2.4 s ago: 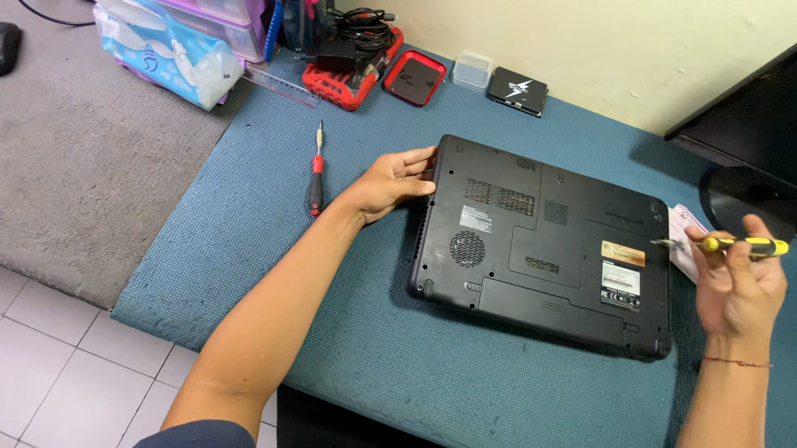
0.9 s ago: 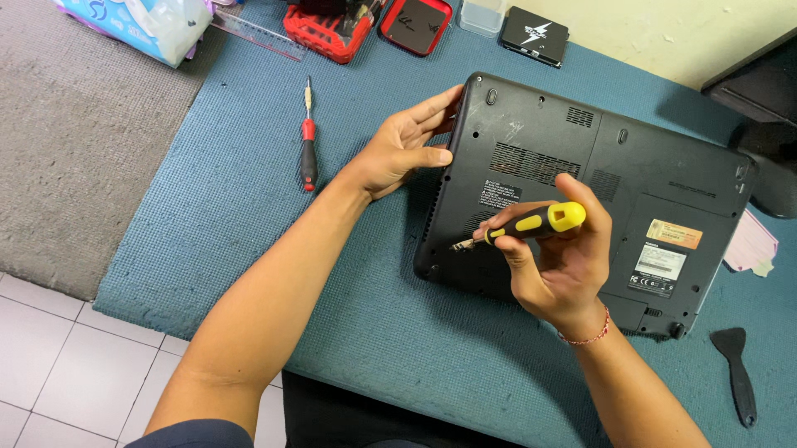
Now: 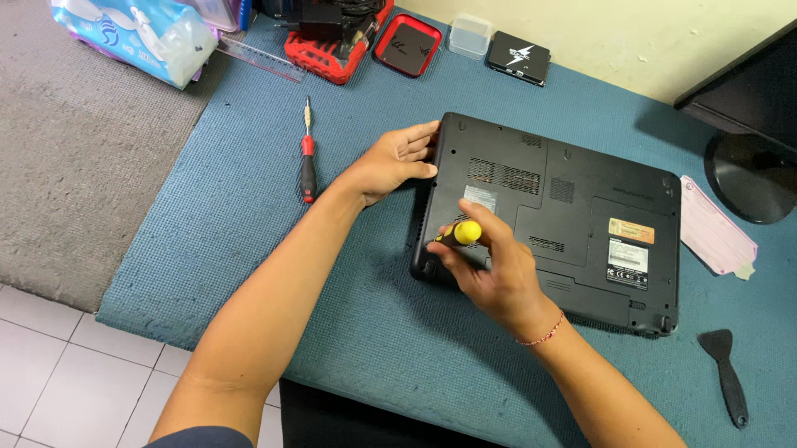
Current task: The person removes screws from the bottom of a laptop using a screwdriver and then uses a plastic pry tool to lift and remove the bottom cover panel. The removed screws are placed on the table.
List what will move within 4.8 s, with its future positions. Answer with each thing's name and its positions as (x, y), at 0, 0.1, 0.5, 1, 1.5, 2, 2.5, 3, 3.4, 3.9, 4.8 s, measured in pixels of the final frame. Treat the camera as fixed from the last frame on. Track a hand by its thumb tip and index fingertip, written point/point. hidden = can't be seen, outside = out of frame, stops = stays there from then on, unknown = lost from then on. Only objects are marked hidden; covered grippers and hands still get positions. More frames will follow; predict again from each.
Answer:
yellow and black screwdriver: (456, 234) (455, 229) (451, 221) (483, 208) (531, 136) (468, 128) (446, 142) (463, 146) (456, 155) (452, 145) (453, 142)
left hand: (437, 171)/(438, 120) (434, 171)/(439, 120) (442, 153)/(446, 96) (452, 164)/(465, 139) (430, 149)/(440, 123) (430, 143)/(438, 124) (431, 140)/(439, 120) (468, 126)/(505, 131) (466, 139)/(483, 143) (483, 147)/(448, 132) (449, 133)/(491, 133)
right hand: (438, 243)/(466, 202) (435, 238)/(457, 207) (443, 232)/(438, 196) (467, 219)/(485, 179) (508, 144)/(551, 101) (450, 141)/(484, 101) (430, 159)/(459, 128) (446, 165)/(459, 148) (444, 164)/(443, 153) (432, 180)/(446, 137) (446, 166)/(446, 137)

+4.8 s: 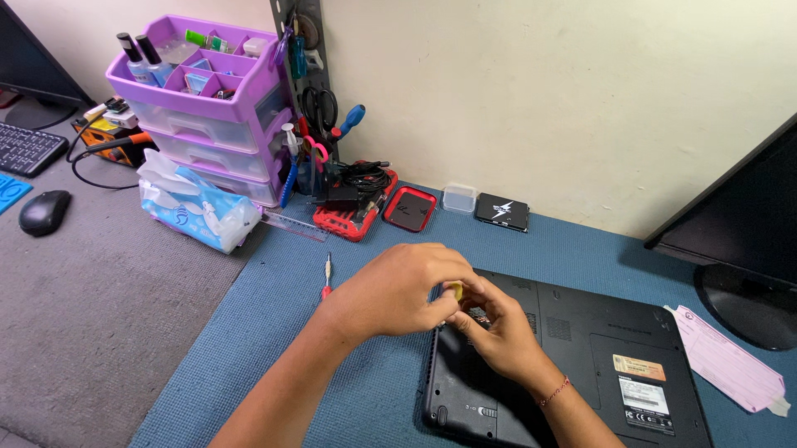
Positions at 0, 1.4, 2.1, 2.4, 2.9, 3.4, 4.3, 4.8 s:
left hand: (445, 293)/(480, 292) (486, 294)/(454, 271) (457, 293)/(461, 288) (475, 298)/(452, 286) (477, 289)/(448, 263) (449, 291)/(472, 288) (456, 304)/(476, 279) (459, 293)/(461, 288)
right hand: (448, 314)/(445, 289) (445, 313)/(444, 301) (454, 316)/(453, 311) (435, 321)/(447, 302) (443, 316)/(443, 299) (458, 313)/(448, 291) (446, 312)/(443, 287) (439, 325)/(443, 274)

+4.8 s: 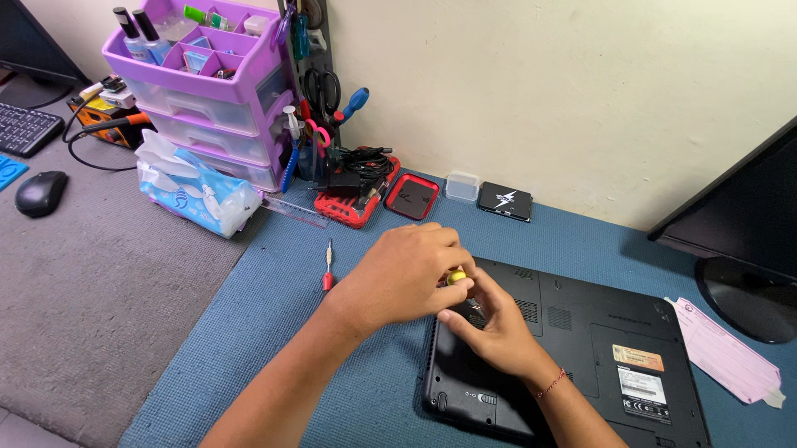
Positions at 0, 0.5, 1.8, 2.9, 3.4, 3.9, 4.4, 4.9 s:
yellow and black screwdriver: (453, 283) (451, 284) (460, 275) (554, 251) (478, 239) (478, 245) (471, 253) (464, 259)
left hand: (462, 281)/(465, 276) (490, 291)/(434, 273) (484, 271)/(432, 271) (481, 269)/(492, 232) (444, 243)/(460, 231) (443, 239)/(461, 231) (443, 238)/(460, 231) (454, 221)/(472, 211)
right hand: (441, 314)/(446, 262) (439, 310)/(450, 277) (440, 298)/(447, 289) (534, 264)/(548, 230) (468, 253)/(476, 231) (465, 258)/(472, 235) (458, 267)/(470, 249) (451, 276)/(470, 266)

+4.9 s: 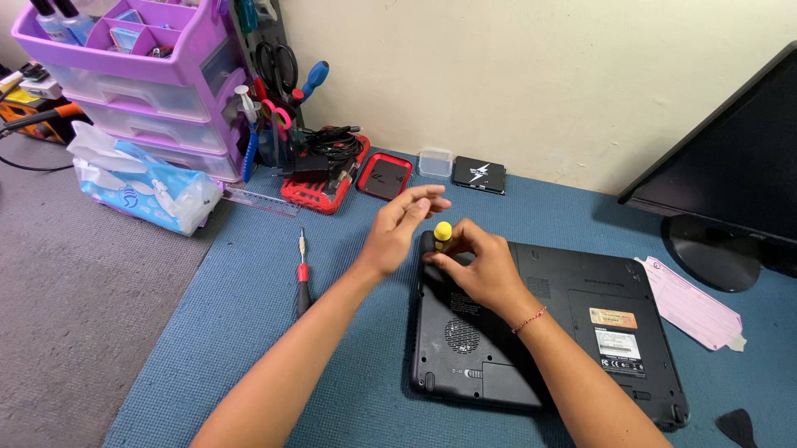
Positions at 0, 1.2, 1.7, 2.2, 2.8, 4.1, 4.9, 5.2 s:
black laptop: (543, 324) (540, 325) (539, 353) (538, 370) stops
yellow and black screwdriver: (441, 239) (531, 196) (536, 225) (517, 238) (437, 250) (413, 271) stops
left hand: (427, 201)/(445, 189) (437, 249)/(440, 221) (425, 300)/(436, 246) (400, 288)/(434, 263) (416, 271)/(431, 252) (423, 270)/(441, 272) (426, 256)/(398, 251) (431, 265)/(400, 253)
right hand: (429, 258)/(446, 246) (515, 198)/(523, 197) (525, 224)/(527, 225) (503, 242)/(508, 237) (421, 265)/(428, 250) (393, 287)/(411, 270) (398, 295)/(403, 274) (396, 285)/(405, 269)

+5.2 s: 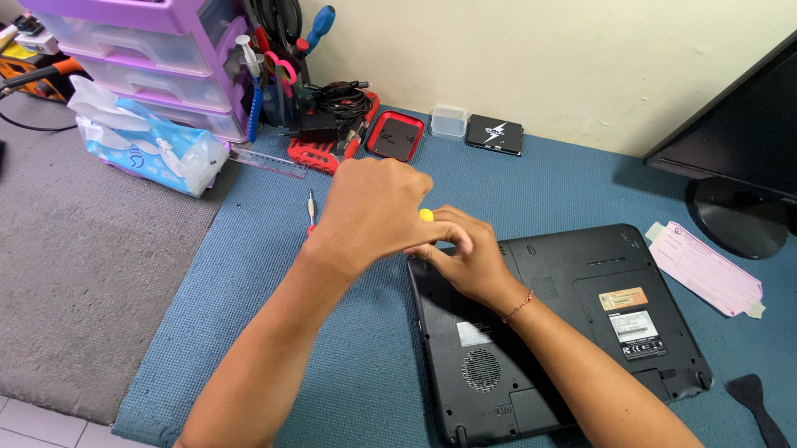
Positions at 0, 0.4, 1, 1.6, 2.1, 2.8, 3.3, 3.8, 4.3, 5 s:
yellow and black screwdriver: (423, 225) (423, 225) (423, 225) (424, 223) (420, 217) (423, 220) (427, 222) (417, 225) (425, 223) (483, 190)
left hand: (445, 224)/(412, 212) (424, 226)/(445, 215) (452, 217)/(417, 214) (418, 216)/(434, 211) (433, 207)/(415, 206) (420, 221)/(446, 208) (456, 218)/(418, 211) (416, 225)/(456, 182) (441, 218)/(418, 211) (402, 229)/(405, 215)
right hand: (407, 246)/(417, 229) (427, 238)/(427, 197) (404, 254)/(421, 230) (424, 237)/(418, 208) (402, 253)/(419, 218) (423, 236)/(414, 200) (407, 249)/(419, 228) (416, 244)/(416, 207) (408, 250)/(420, 229) (474, 202)/(487, 170)

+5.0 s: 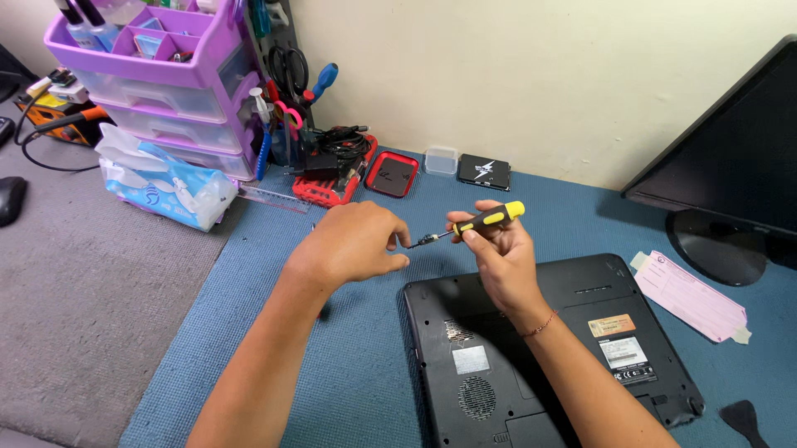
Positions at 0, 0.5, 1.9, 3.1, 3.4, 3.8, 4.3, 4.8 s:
yellow and black screwdriver: (473, 223) (478, 222) (491, 237) (485, 248) (478, 251) (521, 229) (664, 249) (703, 292)
left hand: (398, 260)/(401, 247) (403, 236)/(400, 234) (435, 242)/(440, 237) (434, 239)/(439, 235) (443, 244)/(445, 235) (424, 285)/(429, 281) (477, 250)/(468, 235) (512, 324)/(472, 274)
right hand: (465, 234)/(476, 205) (473, 233)/(488, 206) (478, 249)/(494, 229) (468, 258)/(491, 239) (463, 263)/(484, 243) (504, 236)/(533, 220) (643, 242)/(670, 243) (708, 287)/(700, 287)

